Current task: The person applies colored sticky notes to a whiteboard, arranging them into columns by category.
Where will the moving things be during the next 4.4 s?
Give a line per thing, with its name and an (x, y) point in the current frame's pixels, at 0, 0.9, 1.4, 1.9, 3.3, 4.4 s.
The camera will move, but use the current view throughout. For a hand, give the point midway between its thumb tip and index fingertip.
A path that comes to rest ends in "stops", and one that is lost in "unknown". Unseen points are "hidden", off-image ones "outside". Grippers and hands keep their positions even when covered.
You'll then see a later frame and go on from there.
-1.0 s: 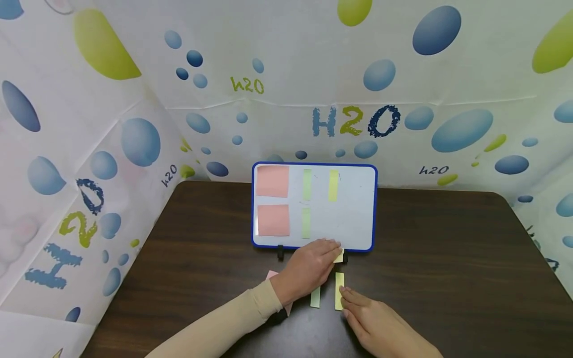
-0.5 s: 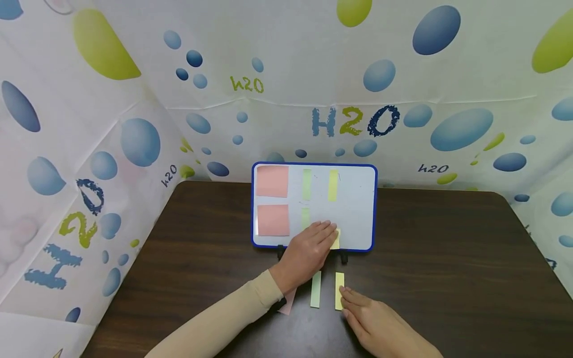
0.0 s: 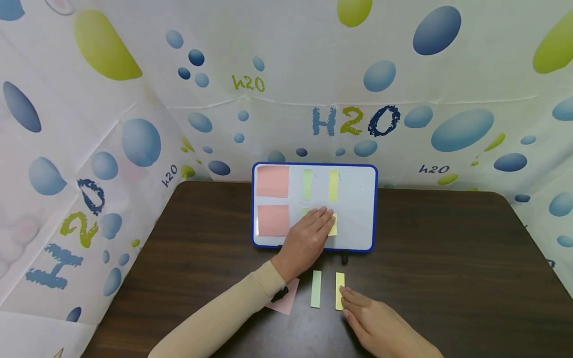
right hand: (333, 305) (333, 303) (333, 301) (338, 282) (346, 243) (347, 243)

